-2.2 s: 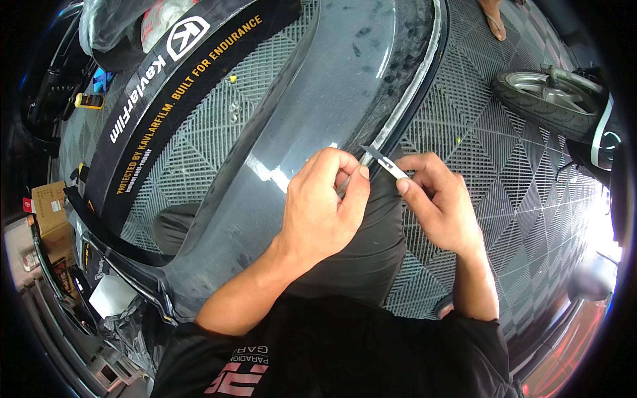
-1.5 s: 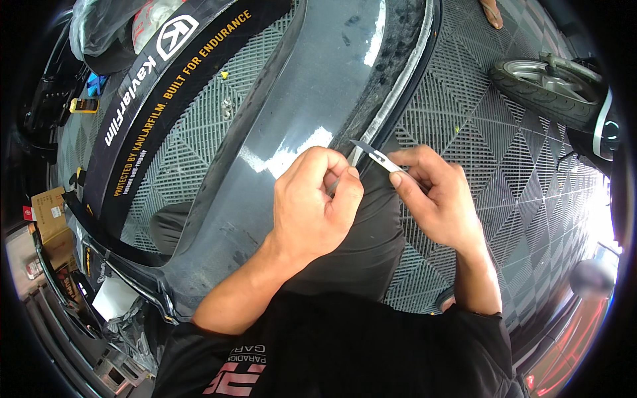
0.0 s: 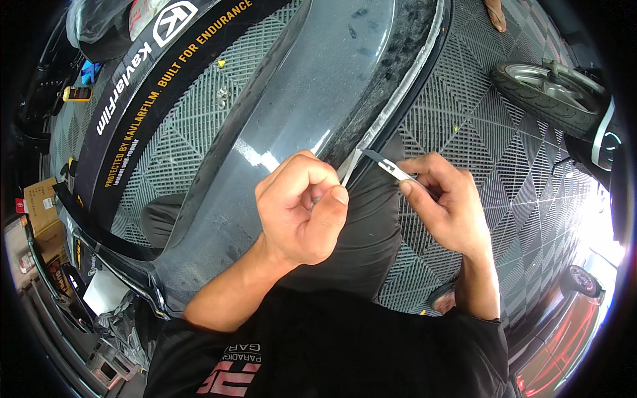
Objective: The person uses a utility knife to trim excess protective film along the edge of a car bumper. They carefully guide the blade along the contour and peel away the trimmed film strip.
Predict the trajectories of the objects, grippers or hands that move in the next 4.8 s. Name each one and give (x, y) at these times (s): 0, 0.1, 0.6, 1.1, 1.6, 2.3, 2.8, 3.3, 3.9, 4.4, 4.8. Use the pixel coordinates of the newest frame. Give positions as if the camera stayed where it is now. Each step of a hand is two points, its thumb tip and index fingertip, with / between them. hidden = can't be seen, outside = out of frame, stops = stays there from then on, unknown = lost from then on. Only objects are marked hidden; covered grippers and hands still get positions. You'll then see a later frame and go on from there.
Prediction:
silver utility knife: (390, 168) (390, 161) (381, 159) (384, 163) (385, 164) (387, 173) (378, 169) (386, 185) (376, 172) (380, 186) (379, 189)
thin grayish-white film strip: (347, 175) (347, 174) (348, 174) (340, 185) (338, 183) (337, 185) (329, 194) (324, 203) (319, 205) (313, 213) (309, 218)
left hand: (346, 186)/(327, 195) (347, 189)/(327, 196) (348, 195)/(328, 197) (331, 203)/(323, 194) (318, 214)/(311, 199) (295, 229)/(285, 211) (283, 244)/(274, 223) (273, 250)/(266, 228) (269, 255)/(262, 229) (260, 251)/(253, 230) (254, 263)/(248, 235)
right hand: (405, 181)/(401, 167) (408, 178)/(404, 166) (402, 175)/(398, 163) (399, 179)/(395, 165) (400, 180)/(397, 168) (400, 188)/(396, 173) (397, 189)/(394, 175) (396, 199)/(393, 182) (392, 191)/(390, 177) (391, 199)/(389, 183) (391, 203)/(389, 188)

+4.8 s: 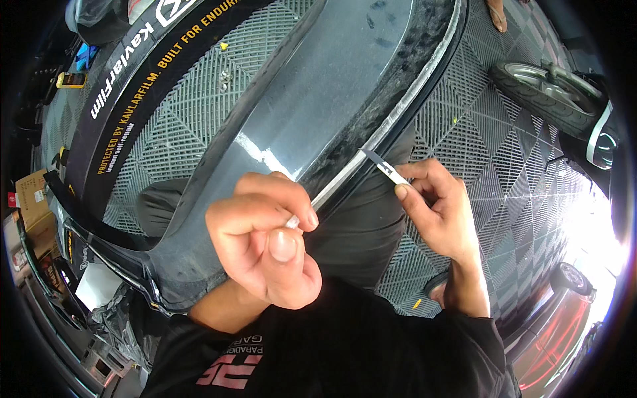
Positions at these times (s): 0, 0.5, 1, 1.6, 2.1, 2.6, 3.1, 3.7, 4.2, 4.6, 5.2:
silver utility knife: (389, 172) (391, 169) (382, 163) (388, 173) (421, 152) (381, 164) (392, 180) (383, 163) stops
thin grayish-white film strip: (320, 199) (316, 203) (308, 212) (303, 217) (259, 265) (347, 170) (343, 184) (341, 178) (338, 180) (338, 183) (335, 196)
left hand: (282, 239)/(272, 211) (274, 264)/(265, 227) (255, 298)/(242, 251) (243, 302)/(229, 252) (333, 156)/(326, 119) (348, 176)/(336, 176) (343, 191)/(334, 190) (342, 189)/(331, 193) (340, 189)/(328, 194) (338, 194)/(326, 199) (337, 208)/(321, 211)
right hand: (401, 187)/(399, 171) (402, 188)/(401, 173) (399, 188)/(398, 173) (399, 189)/(396, 173) (424, 175)/(424, 161) (393, 184)/(393, 170) (401, 194)/(399, 178) (397, 182)/(395, 168) stops

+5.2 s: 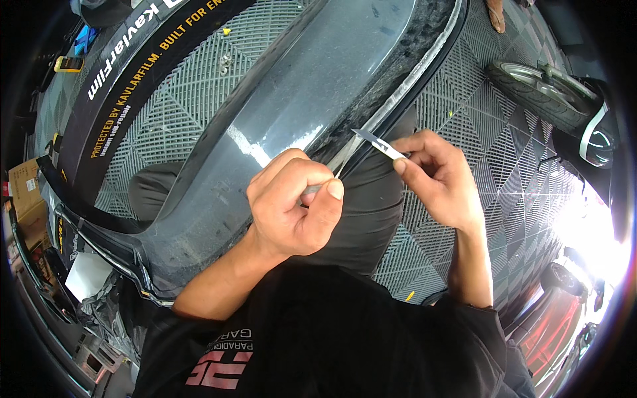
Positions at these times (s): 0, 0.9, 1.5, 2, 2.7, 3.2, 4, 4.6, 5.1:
silver utility knife: (386, 148) (387, 158) (381, 150) (387, 163) (386, 167) (380, 158) (381, 172) (375, 167) (374, 162)
thin grayish-white film strip: (340, 169) (338, 182) (337, 183) (344, 162) (334, 173) (328, 176) (319, 185) (313, 192) (302, 206)
left hand: (344, 180)/(326, 185) (334, 199)/(317, 203) (331, 212)/(312, 210) (309, 207)/(310, 206) (301, 219)/(301, 216) (297, 234)/(296, 224) (291, 255)/(289, 239) (286, 282)/(283, 261) (263, 297)/(270, 272)
right hand: (399, 166)/(395, 153) (398, 169)/(393, 156) (396, 169)/(393, 157) (397, 173)/(393, 159) (395, 177)/(391, 163) (393, 176)/(393, 165) (388, 182)/(387, 169) (383, 183)/(383, 170) (383, 183)/(383, 169)

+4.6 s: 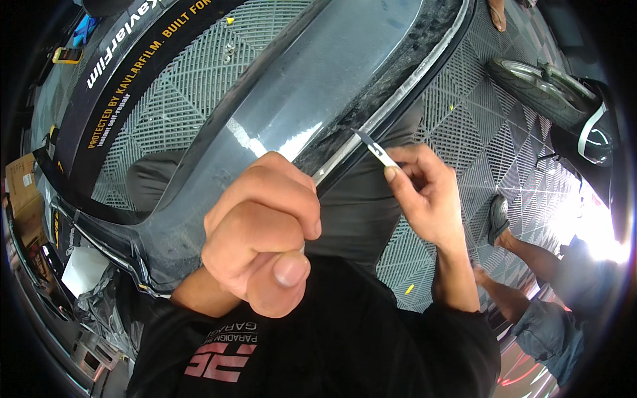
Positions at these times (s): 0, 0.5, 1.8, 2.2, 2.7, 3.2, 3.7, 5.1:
silver utility knife: (381, 154) (381, 150) (374, 155) (387, 160) (365, 155) (370, 158) (371, 172) (365, 175)
thin grayish-white film strip: (324, 174) (310, 193) (278, 225) (321, 151) (324, 154) (325, 162) (324, 170) (316, 182)
left hand: (304, 262)/(299, 242) (280, 280)/(284, 254) (226, 339)/(238, 304) (336, 151)/(318, 135) (339, 158)/(320, 163) (337, 165)/(316, 173) (330, 174)/(311, 182) (325, 197)/(307, 197)
right hand: (390, 170)/(390, 157) (389, 170)/(389, 157) (382, 177)/(382, 164) (390, 180)/(391, 168) (375, 175)/(375, 161) (381, 183)/(380, 168) (378, 187)/(377, 173) (373, 190)/(374, 177)

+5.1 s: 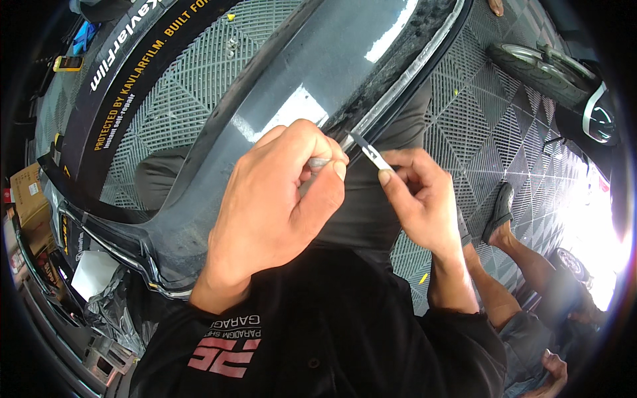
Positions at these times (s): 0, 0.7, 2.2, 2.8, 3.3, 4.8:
silver utility knife: (375, 157) (374, 162) (363, 163) (372, 164) (363, 161) (362, 172)
thin grayish-white film strip: (327, 159) (320, 172) (302, 187) (289, 145) (330, 159) (317, 191)
left hand: (338, 174)/(320, 175) (320, 177)/(306, 182) (304, 235)/(279, 243) (324, 157)/(283, 144) (337, 169)/(306, 182) (314, 221)/(284, 229)
right hand: (384, 172)/(384, 159) (381, 177)/(381, 162) (374, 183)/(375, 168) (377, 183)/(377, 167) (373, 179)/(372, 163) (375, 194)/(376, 179)

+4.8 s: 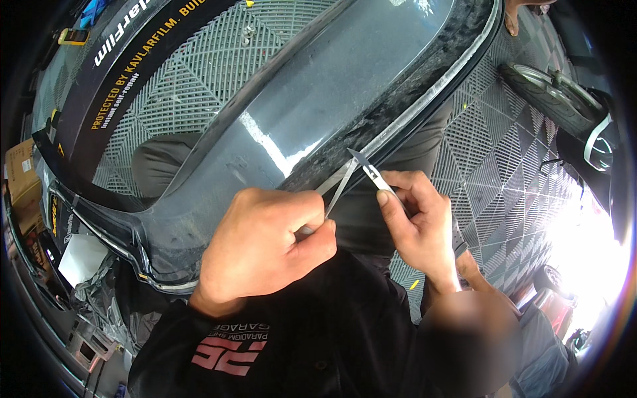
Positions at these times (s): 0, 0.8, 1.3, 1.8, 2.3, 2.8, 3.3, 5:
silver utility knife: (376, 178) (377, 191) (370, 179) (372, 194) (364, 184) (367, 196) (361, 191) (395, 177)
thin grayish-white film strip: (336, 195) (338, 204) (338, 214) (336, 229) (335, 237) (333, 250) (335, 265) (319, 183)
left hand: (330, 225)/(299, 232) (322, 255)/(300, 258) (323, 278)/(298, 284) (324, 308)/(300, 304) (320, 316)/(298, 317) (315, 340)/(296, 336) (317, 357)/(292, 346) (318, 204)/(315, 171)
right hand: (388, 201)/(389, 186) (383, 201)/(386, 185) (377, 200)/(380, 186) (377, 207)/(381, 192) (375, 204)/(378, 191) (371, 208)/(375, 196) (368, 209)/(372, 195) (396, 198)/(397, 182)

